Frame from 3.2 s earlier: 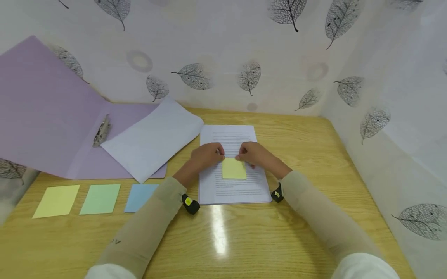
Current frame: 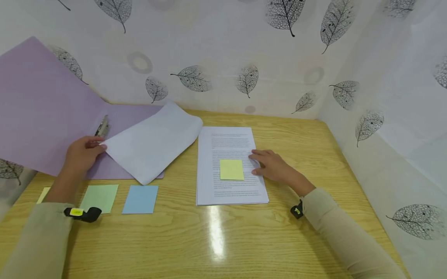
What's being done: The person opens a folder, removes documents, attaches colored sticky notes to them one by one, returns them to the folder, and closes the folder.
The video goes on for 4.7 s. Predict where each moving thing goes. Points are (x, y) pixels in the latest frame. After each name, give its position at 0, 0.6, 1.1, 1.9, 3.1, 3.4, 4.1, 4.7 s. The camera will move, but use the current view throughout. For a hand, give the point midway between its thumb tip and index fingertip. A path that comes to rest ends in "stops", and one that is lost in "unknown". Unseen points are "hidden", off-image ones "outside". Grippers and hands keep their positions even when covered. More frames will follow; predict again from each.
left hand: (104, 141) (117, 143) (144, 148) (222, 170) (234, 171) (200, 155) (200, 146) (201, 150)

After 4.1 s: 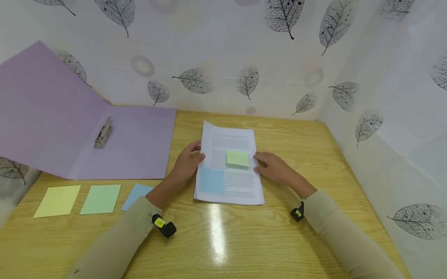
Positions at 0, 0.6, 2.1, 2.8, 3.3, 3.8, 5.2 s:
stack of printed white documents: (228, 164) (229, 165) (226, 151) (221, 153) (228, 148) (236, 144) (248, 153)
purple clip folder: (92, 138) (92, 138) (92, 138) (92, 138) (92, 138) (92, 138) (122, 141)
left hand: (201, 147) (202, 151) (195, 141) (186, 146) (152, 146) (28, 157) (77, 159)
right hand: (254, 162) (254, 162) (250, 149) (241, 149) (249, 142) (258, 137) (268, 145)

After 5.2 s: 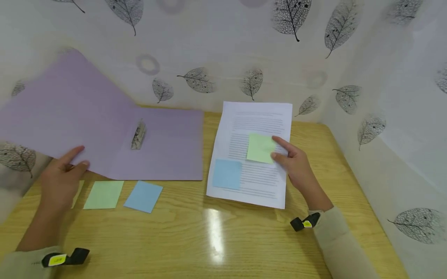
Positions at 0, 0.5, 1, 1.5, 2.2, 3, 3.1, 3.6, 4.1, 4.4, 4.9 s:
stack of printed white documents: (251, 153) (259, 157) (268, 146) (281, 137) (254, 165) (244, 157) (243, 157) (241, 157) (238, 164) stops
purple clip folder: (128, 138) (151, 140) (168, 139) (178, 142) (189, 151) (193, 154) (195, 154) (198, 155) stops
left hand: (83, 154) (112, 155) (139, 154) (149, 159) (159, 170) (164, 176) (165, 177) (167, 179) stops
right hand: (271, 145) (279, 145) (290, 135) (307, 127) (272, 155) (263, 152) (261, 152) (259, 151) (255, 154) (258, 152) (263, 155)

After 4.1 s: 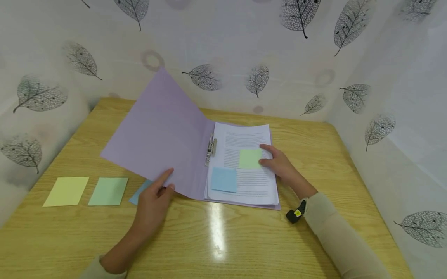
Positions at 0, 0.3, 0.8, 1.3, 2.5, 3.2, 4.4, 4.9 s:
left hand: (172, 177) (172, 177) (172, 178) (201, 182) (212, 131) (214, 136) (207, 153) (206, 160)

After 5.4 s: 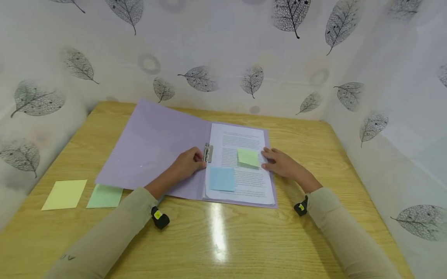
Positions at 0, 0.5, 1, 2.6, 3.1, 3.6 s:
purple clip folder: (198, 155) (198, 155) (197, 156) (239, 152) (239, 161) (235, 163)
left hand: (204, 162) (183, 153) (116, 145) (216, 162) (222, 170) (216, 167)

